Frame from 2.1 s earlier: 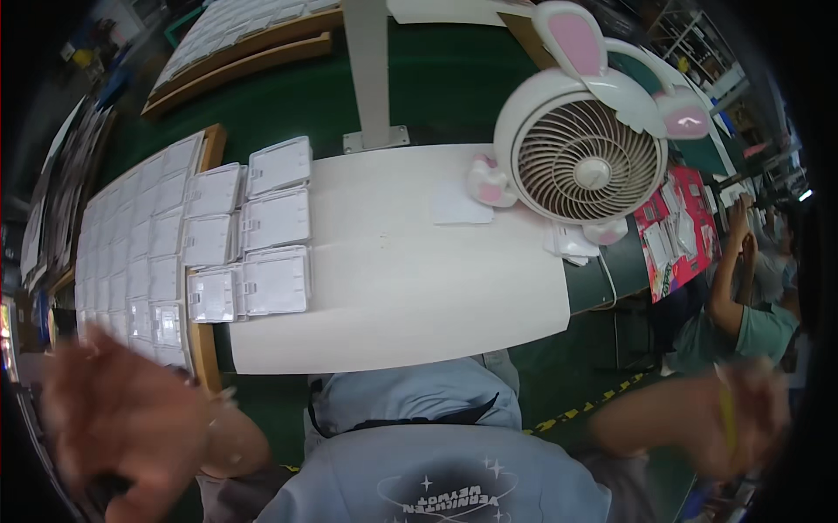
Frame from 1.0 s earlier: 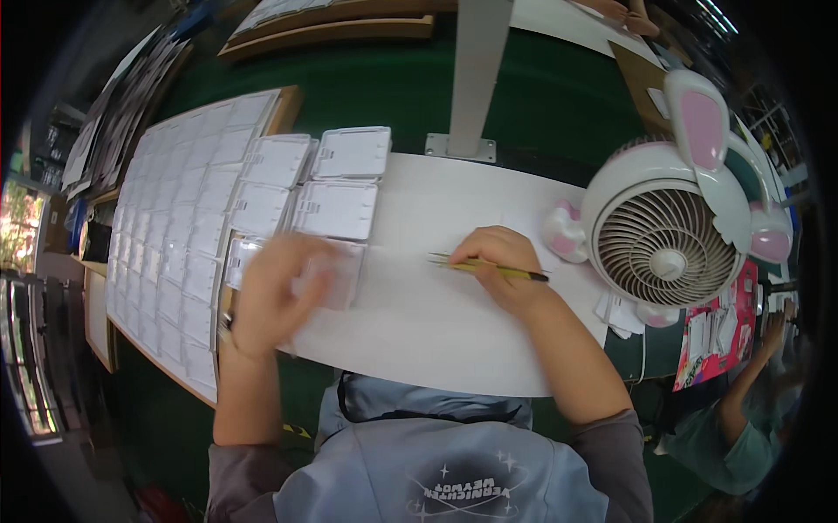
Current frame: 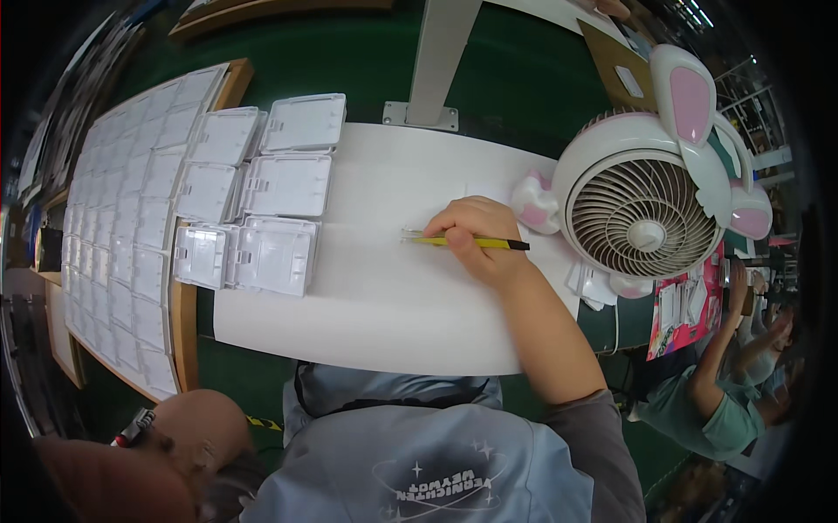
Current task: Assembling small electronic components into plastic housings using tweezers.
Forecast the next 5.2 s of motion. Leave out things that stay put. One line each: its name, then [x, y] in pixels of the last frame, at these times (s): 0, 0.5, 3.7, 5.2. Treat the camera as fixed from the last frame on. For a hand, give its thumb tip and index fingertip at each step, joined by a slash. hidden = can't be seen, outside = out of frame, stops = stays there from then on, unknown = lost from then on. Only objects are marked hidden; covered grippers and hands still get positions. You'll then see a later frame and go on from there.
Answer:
yellow tweezers with black end: [469, 242] [486, 305] [491, 295] [463, 321]
right hand: [442, 234]/[435, 237] [482, 301]/[473, 280] unknown

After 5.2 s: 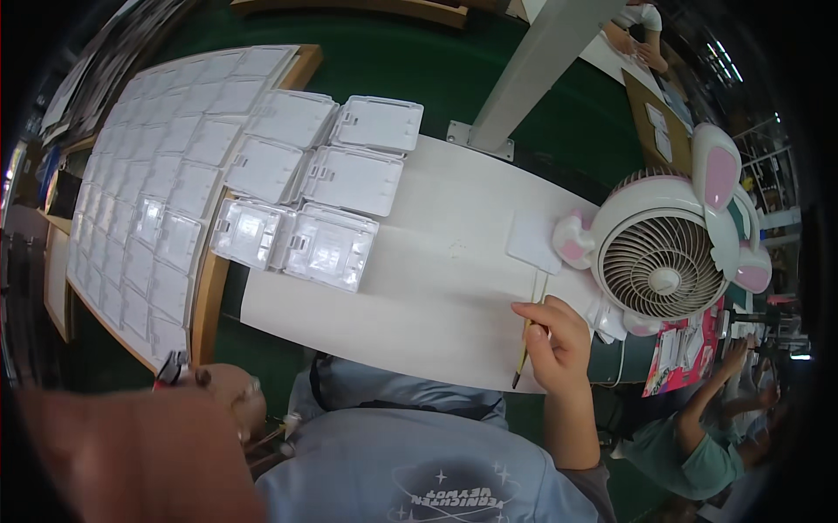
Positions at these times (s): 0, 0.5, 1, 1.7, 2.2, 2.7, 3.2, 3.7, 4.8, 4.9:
yellow tweezers with black end: [526, 336] [559, 305] [522, 239] [529, 253] [526, 238] [533, 271] [522, 266] [519, 262] [511, 268] [511, 269]
white plastic housing: [291, 118] [291, 118] [291, 118] [291, 118] [439, 277] [471, 304] stops
right hand: [526, 328]/[511, 307] [553, 295]/[531, 274] [499, 270]/[498, 202] [479, 259]/[475, 233] [487, 238]/[492, 218] [491, 266]/[494, 252] [482, 272]/[485, 262] [483, 269]/[486, 256] [472, 274]/[473, 258] [472, 275]/[474, 259]

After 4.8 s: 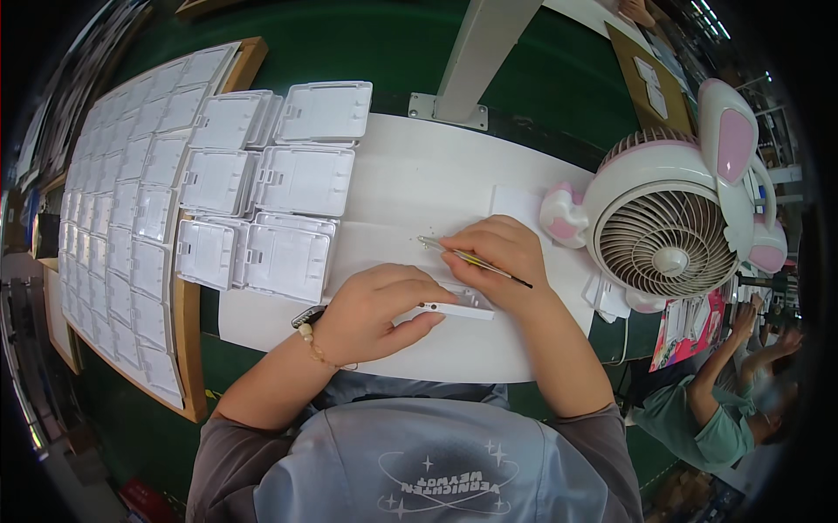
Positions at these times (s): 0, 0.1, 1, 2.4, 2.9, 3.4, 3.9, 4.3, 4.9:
yellow tweezers with black end: [481, 263] [481, 263] [476, 264] [505, 245] [507, 243] [512, 263] [505, 269] [502, 272] [498, 283]
white plastic housing: [452, 304] [452, 303] [450, 301] [445, 280] [446, 283] [442, 276] [440, 277] [438, 281] [445, 293]
right hand: [449, 261]/[447, 244] [449, 262]/[448, 245] [444, 262]/[445, 246] [475, 238]/[471, 245] [476, 238]/[467, 241] [478, 266]/[472, 259] [472, 277]/[463, 265] [472, 278]/[464, 267] [469, 299]/[461, 287]

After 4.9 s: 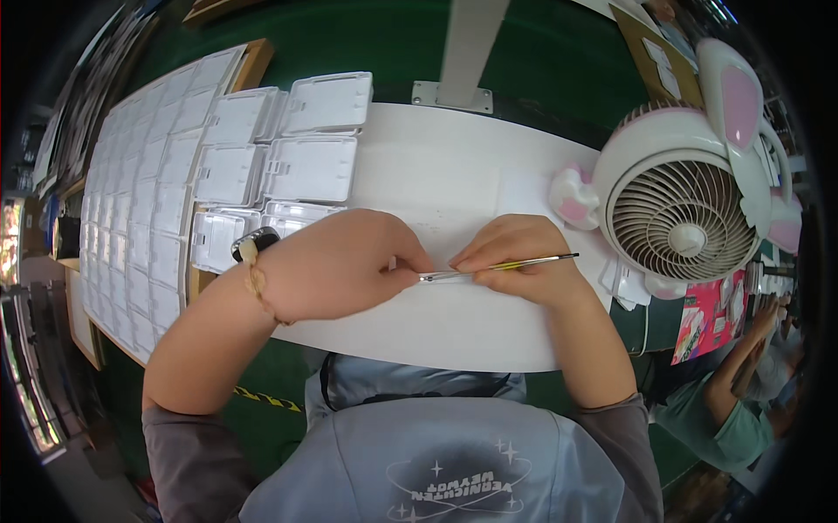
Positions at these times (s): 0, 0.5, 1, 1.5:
yellow tweezers with black end: [505, 265] [500, 269] [497, 269] [497, 249]
left hand: [405, 275]/[413, 270] [410, 279]/[409, 282] [403, 283]/[406, 281] [404, 305]/[412, 297]
right hand: [476, 282]/[468, 270] [463, 288]/[459, 271] [461, 289]/[454, 277] [470, 257]/[466, 238]

